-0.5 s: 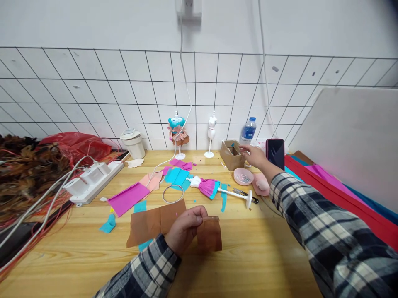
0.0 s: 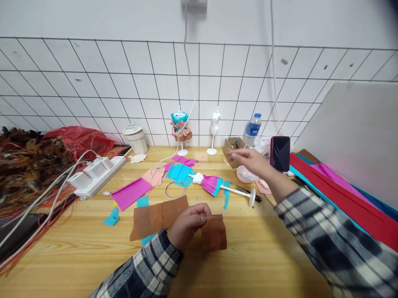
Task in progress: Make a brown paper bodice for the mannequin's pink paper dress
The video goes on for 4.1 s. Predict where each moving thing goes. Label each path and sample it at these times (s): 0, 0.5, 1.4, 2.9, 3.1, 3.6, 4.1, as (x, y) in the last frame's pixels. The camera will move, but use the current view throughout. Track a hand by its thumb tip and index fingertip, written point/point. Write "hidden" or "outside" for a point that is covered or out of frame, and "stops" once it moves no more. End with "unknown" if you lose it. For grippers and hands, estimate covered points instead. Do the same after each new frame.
small brown paper piece: (214, 233) (221, 239) (214, 231) (213, 204) (212, 203) (208, 199) (205, 201)
small white tape strip: (229, 159) (217, 217) (214, 208) (216, 204) (216, 204) (213, 205) (214, 209)
left hand: (208, 222)/(206, 222) (215, 222)/(212, 223) (217, 216)/(214, 221) (209, 205)/(215, 204) (212, 210)/(215, 204) (213, 208)/(212, 207) (214, 208)/(216, 207)
right hand: (233, 157)/(228, 157) (218, 218)/(218, 216) (217, 212)/(216, 211) (214, 209)/(216, 213) (216, 209)/(218, 214) (220, 207)/(219, 203) (218, 210)/(214, 208)

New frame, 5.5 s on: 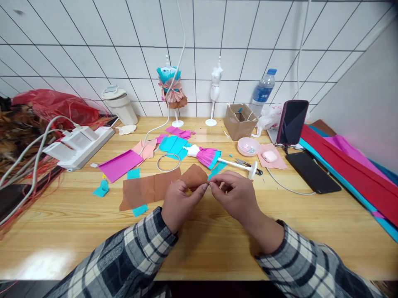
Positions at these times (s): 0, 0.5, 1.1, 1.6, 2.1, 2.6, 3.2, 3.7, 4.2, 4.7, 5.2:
small white tape strip: (208, 183) (208, 182) (206, 181) (206, 183) (205, 181) (204, 182) (204, 181) (206, 183) (209, 179) (223, 169) (244, 105)
left hand: (207, 187)/(207, 185) (208, 185)/(208, 182) (210, 183)/(207, 180) (207, 184)/(205, 181) (207, 185)/(204, 181) (207, 184)/(204, 180) (206, 183)/(202, 179) (208, 186)/(205, 183) (210, 187)/(210, 185) (209, 184)/(209, 179) (208, 184)/(207, 177)
right hand: (212, 184)/(209, 185) (211, 183)/(209, 185) (210, 182)/(207, 183) (210, 184)/(207, 185) (209, 184)/(207, 185) (209, 184)/(206, 184) (211, 183)/(207, 180) (210, 186)/(209, 186) (211, 188)/(213, 189) (223, 167)/(230, 171) (248, 111)/(246, 107)

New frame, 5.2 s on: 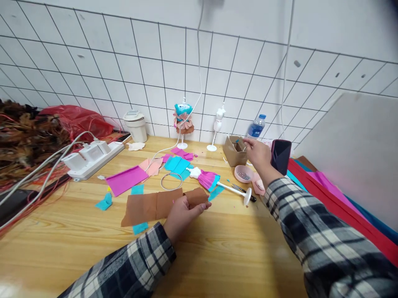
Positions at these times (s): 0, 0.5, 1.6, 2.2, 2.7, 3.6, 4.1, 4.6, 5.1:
small brown paper piece: (197, 197) (195, 196) (192, 193) (212, 215) (226, 197) (226, 189) (227, 191) (224, 205) (233, 198)
left hand: (211, 205)/(209, 198) (208, 201)/(204, 193) (206, 199)/(199, 187) (219, 239)/(223, 220) (215, 224)/(215, 202) (202, 209)/(202, 198) (234, 224)/(223, 188) (223, 196)/(227, 211) (228, 204)/(223, 187)
right hand: (246, 145)/(244, 141) (238, 162)/(234, 156) (216, 206)/(208, 196) (227, 197)/(223, 210) (239, 188)/(240, 196) (240, 182)/(239, 186) (227, 199)/(231, 178) (233, 197)/(235, 178) (231, 190)/(226, 193)

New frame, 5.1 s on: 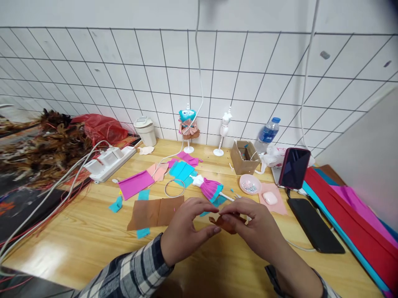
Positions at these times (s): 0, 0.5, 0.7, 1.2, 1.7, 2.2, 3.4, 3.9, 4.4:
small brown paper piece: (226, 223) (222, 223) (219, 230) (274, 238) (257, 270) (252, 282) (220, 241) (224, 230) (224, 229)
mannequin with pink paper dress: (211, 190) (211, 190) (211, 190) (211, 190) (213, 191) (203, 192) (208, 233) (210, 243) (212, 246)
left hand: (220, 229)/(217, 209) (223, 228)/(222, 227) (216, 216)/(218, 215) (197, 184)/(197, 192) (205, 180)/(196, 182) (192, 177)/(184, 166) (192, 183)/(230, 189) (215, 211)/(221, 190) (214, 210)/(225, 200)
right hand: (224, 214)/(219, 216) (221, 221)/(217, 218) (227, 213)/(225, 193) (282, 236)/(278, 229) (265, 260)/(264, 267) (265, 283)/(263, 288) (226, 228)/(214, 230) (226, 212)/(230, 207) (228, 215)/(232, 212)

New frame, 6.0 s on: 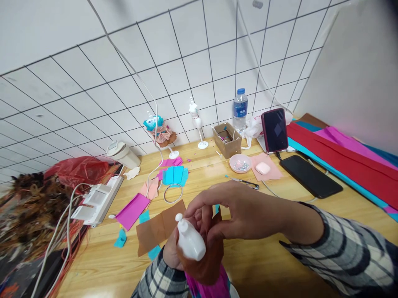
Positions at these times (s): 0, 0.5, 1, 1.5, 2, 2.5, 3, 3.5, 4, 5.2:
small brown paper piece: (205, 263) (218, 275) (216, 279) (195, 295) (176, 291) outside outside outside outside outside
mannequin with pink paper dress: hidden (210, 279) (214, 273) (195, 280) outside outside outside outside outside outside
right hand: (208, 240)/(186, 219) (216, 285)/(197, 252) (211, 288)/(202, 243) outside/(205, 257) outside outside outside outside outside outside

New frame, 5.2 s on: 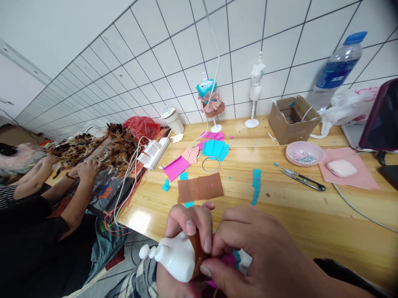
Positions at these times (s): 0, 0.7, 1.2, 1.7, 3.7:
small brown paper piece: (198, 255) (197, 263) (200, 265) (197, 282) (222, 248)
mannequin with pink paper dress: (202, 263) (205, 260) (208, 258) (210, 270) (229, 248)
right hand: (209, 264)/(218, 266) (217, 284)/(225, 278) (217, 286)/(225, 282) (223, 292)/(230, 292) (219, 276)/(225, 234)

